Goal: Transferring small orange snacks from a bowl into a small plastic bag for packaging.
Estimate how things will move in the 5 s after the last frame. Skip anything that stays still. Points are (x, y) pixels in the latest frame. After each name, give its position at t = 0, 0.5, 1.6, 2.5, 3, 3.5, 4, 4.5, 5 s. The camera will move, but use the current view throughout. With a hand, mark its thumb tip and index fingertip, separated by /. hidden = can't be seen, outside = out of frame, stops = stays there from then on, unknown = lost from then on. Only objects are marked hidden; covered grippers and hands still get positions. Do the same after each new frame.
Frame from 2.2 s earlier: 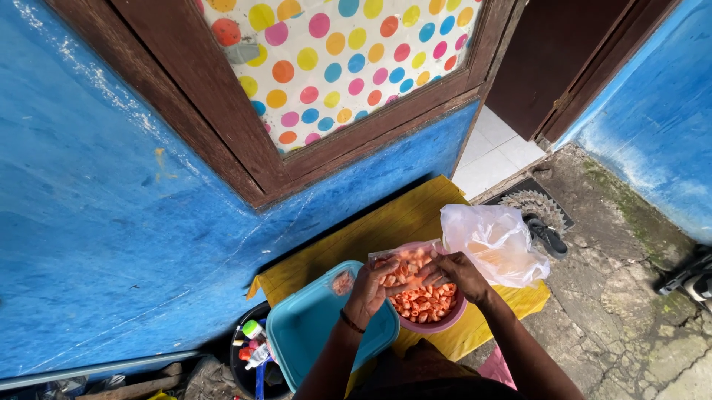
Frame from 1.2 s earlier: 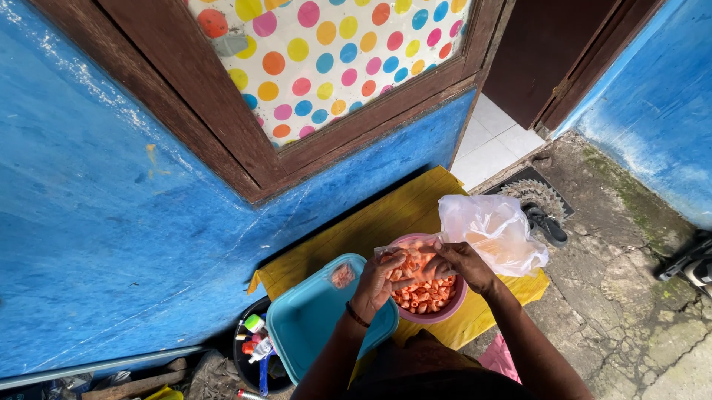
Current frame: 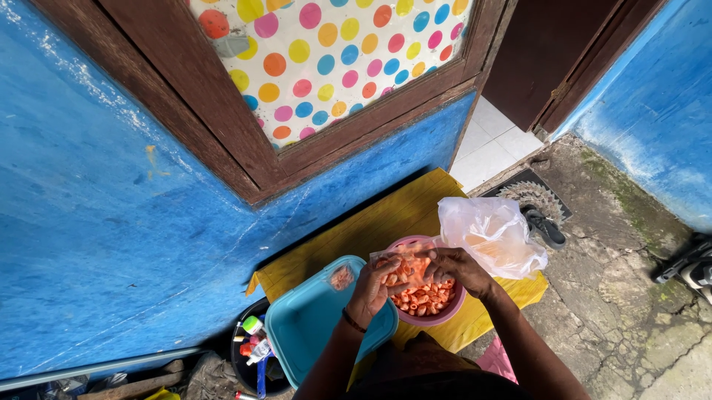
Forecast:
small clear plastic bag of orange snacks: (403, 268) (389, 260) (387, 258) (385, 258) (396, 261) (401, 261) (398, 264) (403, 272) (401, 269)
left hand: (403, 259)/(394, 257) (378, 258)/(373, 255) (371, 259)/(370, 254) (376, 252)/(373, 250) (383, 260)/(384, 254) (383, 259)/(383, 252) (387, 259)/(387, 253) (396, 267)/(395, 261) (392, 265)/(391, 257)
right hand: (429, 251)/(419, 255) (438, 251)/(435, 259) (423, 300)/(413, 288) (424, 270)/(422, 269) (432, 249)/(424, 244) (432, 249)/(436, 251) (433, 252)/(422, 256) (427, 260)/(411, 265) (435, 260)/(420, 255)

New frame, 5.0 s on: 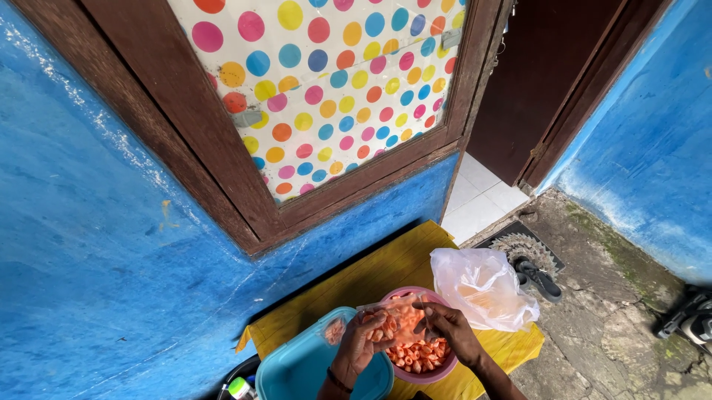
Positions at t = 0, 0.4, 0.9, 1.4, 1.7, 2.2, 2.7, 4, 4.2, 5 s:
left hand: (385, 316)/(384, 309) (388, 318)/(386, 311) (387, 317)/(387, 310) (381, 312)/(382, 305) (381, 311)/(382, 304) (385, 315)/(385, 307) (382, 310)/(384, 305) (388, 319)/(386, 311) (386, 320)/(385, 312) (367, 312)/(364, 308)
right hand: (426, 310)/(412, 306) (423, 317)/(424, 328) (416, 317)/(429, 326) (416, 317)/(414, 302) (426, 316)/(413, 301) (420, 323)/(407, 315) (426, 314)/(415, 312) (412, 326)/(405, 338) (409, 328)/(405, 341) (421, 308)/(417, 315)

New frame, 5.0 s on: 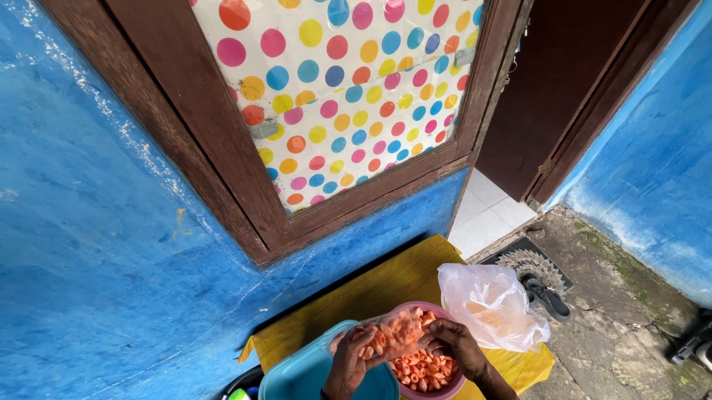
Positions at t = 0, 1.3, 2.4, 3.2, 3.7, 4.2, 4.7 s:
small clear plastic bag of orange snacks: (393, 336) (391, 324) (392, 308) (367, 307) (361, 338) (356, 365) (377, 293)
orange snack piece: hidden hidden hidden (405, 260) (403, 294) (401, 329) (418, 281)
left hand: (374, 328)/(372, 324) (373, 317)/(373, 311) (379, 304)/(378, 299) (355, 305)/(355, 300) unknown
right hand: (430, 325)/(426, 333) (412, 364)/(405, 356) (442, 309)/(441, 303) (422, 305)/(417, 306) (395, 361)/(380, 340) (398, 330)/(401, 331) (424, 285)/(417, 279)

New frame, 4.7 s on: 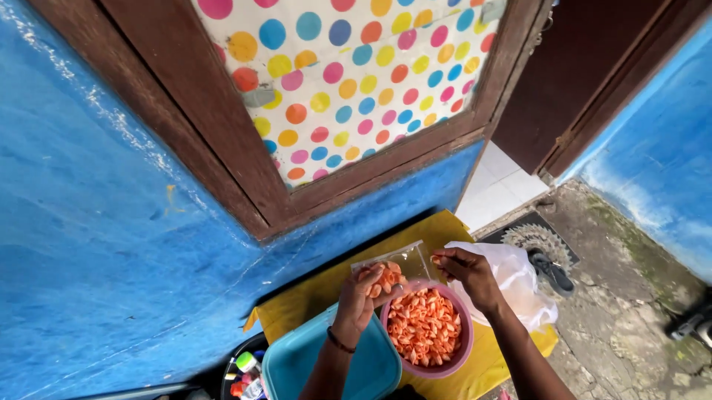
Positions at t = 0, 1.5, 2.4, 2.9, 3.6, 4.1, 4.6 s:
small clear plastic bag of orange snacks: (392, 271) (409, 288) (396, 279) stops
left hand: (383, 270)/(388, 267) (405, 282)/(403, 277) (386, 277)/(386, 272) stops
right hand: (441, 262)/(433, 255) (440, 280)/(425, 275) (420, 338)/(413, 318) (422, 337)/(407, 321) (430, 335)/(415, 319) (427, 335)/(415, 318) (426, 312)/(423, 307)

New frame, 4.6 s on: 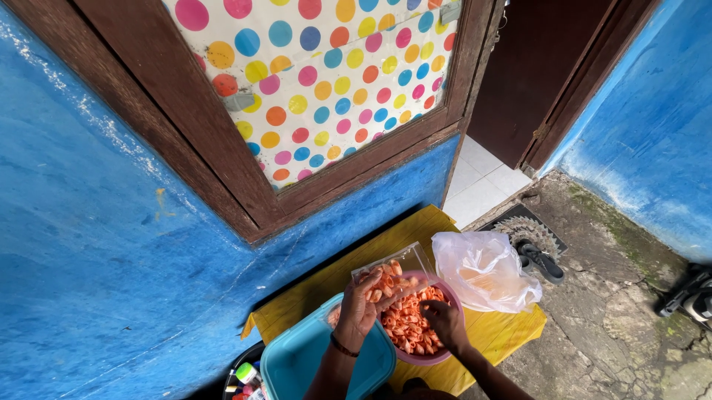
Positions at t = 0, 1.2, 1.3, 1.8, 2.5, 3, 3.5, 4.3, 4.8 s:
right hand: (422, 308)/(419, 304) (434, 265)/(421, 274) (436, 264)/(424, 273) (431, 267)/(419, 280) (431, 267)/(418, 280) (426, 301)/(421, 302) (419, 329)/(410, 318) (419, 299)/(416, 305) (441, 248)/(434, 251)

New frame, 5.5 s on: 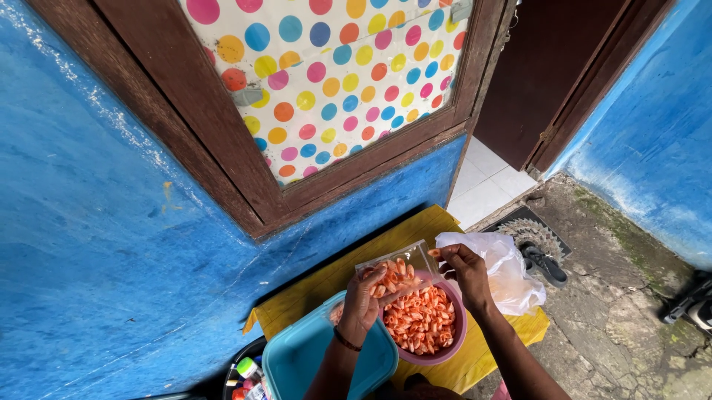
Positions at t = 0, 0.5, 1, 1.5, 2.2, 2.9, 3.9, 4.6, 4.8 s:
orange snack piece: (434, 253) (429, 259) (417, 259) hidden hidden hidden hidden hidden hidden
right hand: (445, 251)/(438, 256) (439, 256)/(434, 262) (437, 260)/(420, 262) (441, 261)/(426, 267) (439, 260)/(423, 269) (422, 299)/(419, 290) (414, 339)/(409, 324) (433, 290)/(428, 285) (438, 266)/(438, 260)

